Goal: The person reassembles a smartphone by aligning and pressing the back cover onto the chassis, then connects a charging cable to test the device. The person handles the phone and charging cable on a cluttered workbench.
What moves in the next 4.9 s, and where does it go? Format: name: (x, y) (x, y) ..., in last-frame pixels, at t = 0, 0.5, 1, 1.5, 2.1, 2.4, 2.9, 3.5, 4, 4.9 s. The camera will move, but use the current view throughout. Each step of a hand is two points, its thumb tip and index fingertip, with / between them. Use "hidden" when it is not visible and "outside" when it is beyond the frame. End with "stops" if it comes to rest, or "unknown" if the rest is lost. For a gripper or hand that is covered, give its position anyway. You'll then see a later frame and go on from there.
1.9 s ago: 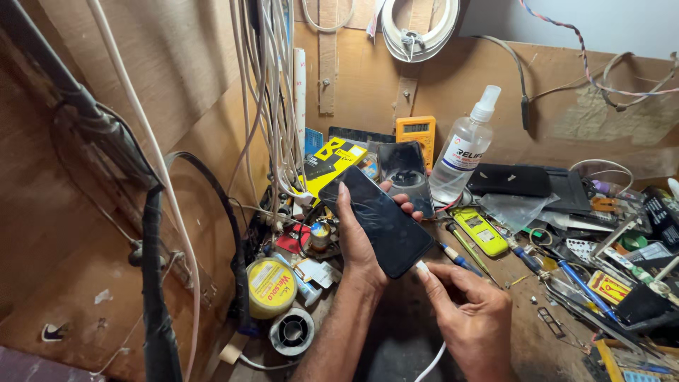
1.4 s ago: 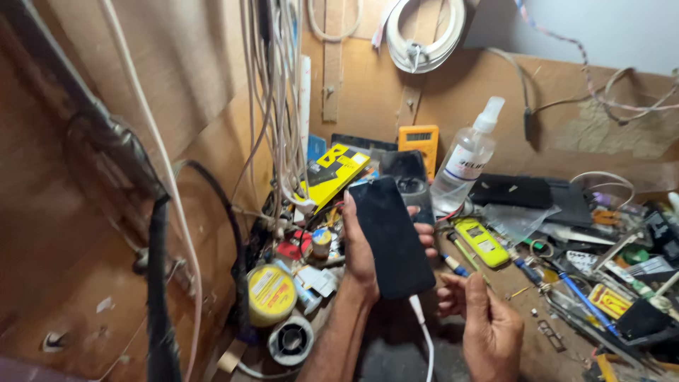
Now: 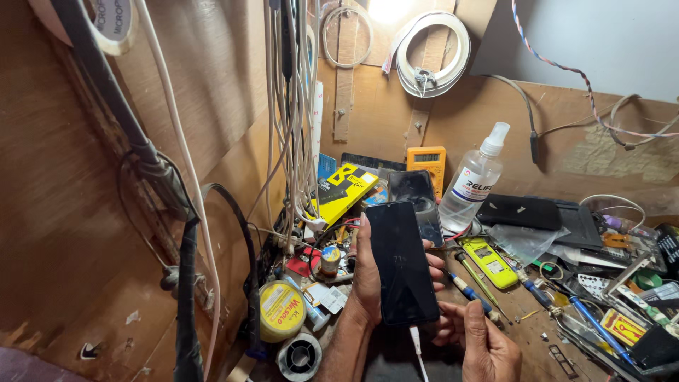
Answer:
black smartphone: (401, 263) (401, 264) (408, 249) (411, 251) (392, 224) (397, 238) (376, 315) (386, 297) (499, 276) (620, 251)
white charging cable: (420, 359) (420, 358) (438, 365) outside outside (421, 355) (329, 250) (323, 313) stops
left hand: (356, 219)/(427, 243) (355, 219)/(428, 241) (377, 200)/(429, 218) (382, 198)/(430, 217) (361, 177)/(413, 189) (379, 183)/(430, 203) (365, 264)/(412, 285) (348, 255)/(400, 260) (461, 233)/(525, 266) (444, 346)/(442, 343)
right hand: (475, 303)/(446, 306) (474, 303)/(444, 307) (431, 309)/(418, 327) (430, 311)/(414, 324) (438, 324)/(425, 339) (435, 281)/(422, 287) (355, 173)/(353, 185) (421, 278)/(427, 260) (492, 308)/(530, 273) (587, 265)/(658, 269)

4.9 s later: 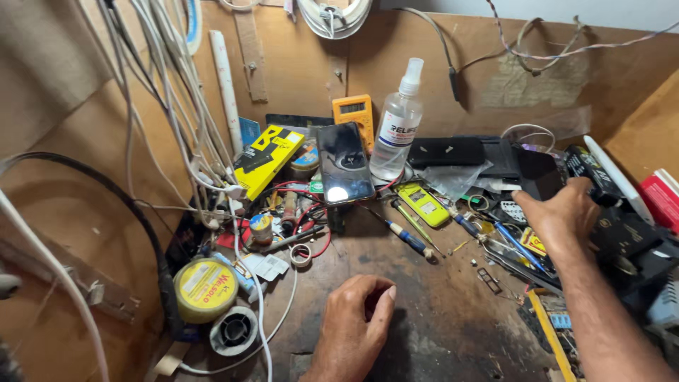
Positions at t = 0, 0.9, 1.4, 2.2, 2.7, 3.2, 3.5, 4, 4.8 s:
black smartphone: (541, 178) (379, 287) (374, 262) (379, 251) (370, 255) stops
small black SIM tray: (489, 280) (489, 280) (486, 278) (483, 276) (479, 277) (475, 278) (479, 276) (495, 260) (489, 246)
left hand: (390, 292)/(389, 290) (378, 322)/(344, 228) (375, 288)/(349, 211) (386, 276)/(349, 205) (453, 263)/(450, 261) (459, 265)/(460, 263) (457, 257)/(461, 258) (463, 271)/(463, 256) (450, 264)/(448, 265)
right hand: (515, 196)/(572, 189) (394, 317)/(377, 238) (385, 293)/(366, 219) (492, 271)/(498, 267) (484, 279)/(502, 283) (488, 290)/(500, 282) (491, 282)/(502, 280) (511, 270)/(511, 261) (501, 254)/(509, 251)

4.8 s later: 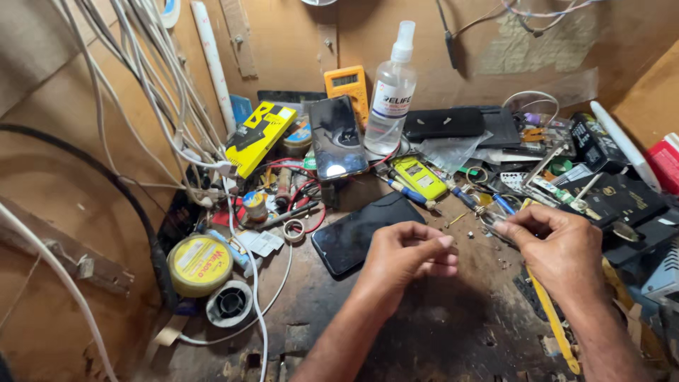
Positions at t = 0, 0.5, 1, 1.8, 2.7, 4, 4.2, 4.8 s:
small black SIM tray: (488, 220) (447, 242) (437, 245) (429, 246) (424, 252) stops
left hand: (447, 238)/(445, 239) (407, 247)/(412, 248) (415, 242)/(419, 238) (417, 240)/(419, 237) (414, 245)/(412, 240) (410, 238)/(412, 245) (416, 248)/(415, 244) (422, 254)/(425, 235)
right hand: (500, 227)/(508, 225) (461, 250)/(456, 244) (450, 249)/(443, 248) (439, 250)/(433, 247) (432, 254)/(425, 253) stops

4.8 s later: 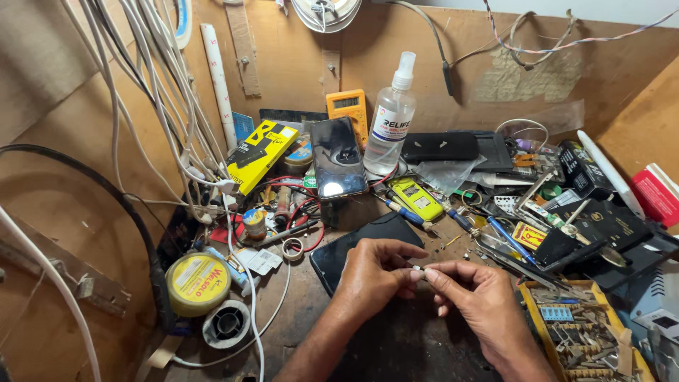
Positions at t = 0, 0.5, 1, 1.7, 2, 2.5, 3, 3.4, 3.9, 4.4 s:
black smartphone: (361, 242) (361, 242) (361, 242) (361, 242) (361, 242) (361, 242) (361, 242) (376, 249) (380, 246) (352, 250)
small black SIM tray: (420, 271) (428, 267) (431, 265) (435, 259) (435, 259) (433, 262) (428, 260) (428, 260) (436, 261) (414, 266)
tiny white SIM card: (417, 270) (416, 258) (424, 266) (430, 254) (430, 254) (426, 255) (421, 256) (420, 257) (429, 257) (407, 262)
left hand: (419, 274)/(422, 255) (410, 257)/(406, 257) (417, 266)/(416, 260) (424, 255)/(424, 251) (423, 255)/(425, 253) (427, 248)/(427, 257) (411, 242)/(417, 255) (388, 254)/(348, 220) (391, 271)/(356, 222) (375, 229)/(360, 242)
right hand: (430, 275)/(423, 273) (442, 273)/(437, 272) (444, 269)/(440, 268) (445, 262)/(439, 259) (444, 262)/(438, 260) (443, 266)/(438, 264) (440, 267)/(435, 260) (445, 269)/(438, 260) (454, 267)/(448, 261) (434, 275)/(426, 263)

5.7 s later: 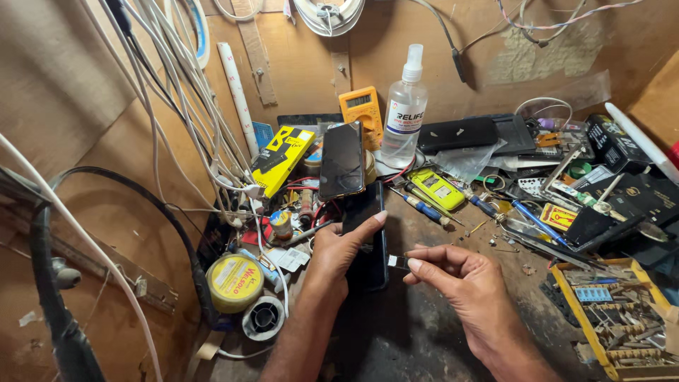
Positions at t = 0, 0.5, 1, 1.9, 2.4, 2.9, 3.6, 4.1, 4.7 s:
black smartphone: (365, 238) (372, 243) (375, 240) (381, 236) (383, 244) (435, 220) (474, 176) stops
small black SIM tray: (400, 262) (405, 275) (403, 268) hidden hidden hidden hidden hidden hidden
tiny white SIM card: (393, 260) (399, 274) hidden hidden hidden hidden hidden hidden hidden
left hand: (379, 217)/(368, 223) (394, 225)/(353, 219) (396, 221)/(376, 222) (397, 216)/(385, 221) (388, 225)/(385, 224) (402, 202)/(419, 217) (409, 209)/(406, 212) (390, 227)/(388, 222) (392, 233)/(380, 246)
right hand: (417, 267)/(411, 258) (418, 275)/(413, 268) (414, 268)/(410, 257) (402, 287)/(415, 255) (409, 286)/(422, 263) (431, 256)/(468, 213) (479, 207)/(511, 154) (484, 211)/(503, 161) (490, 198)/(519, 154)

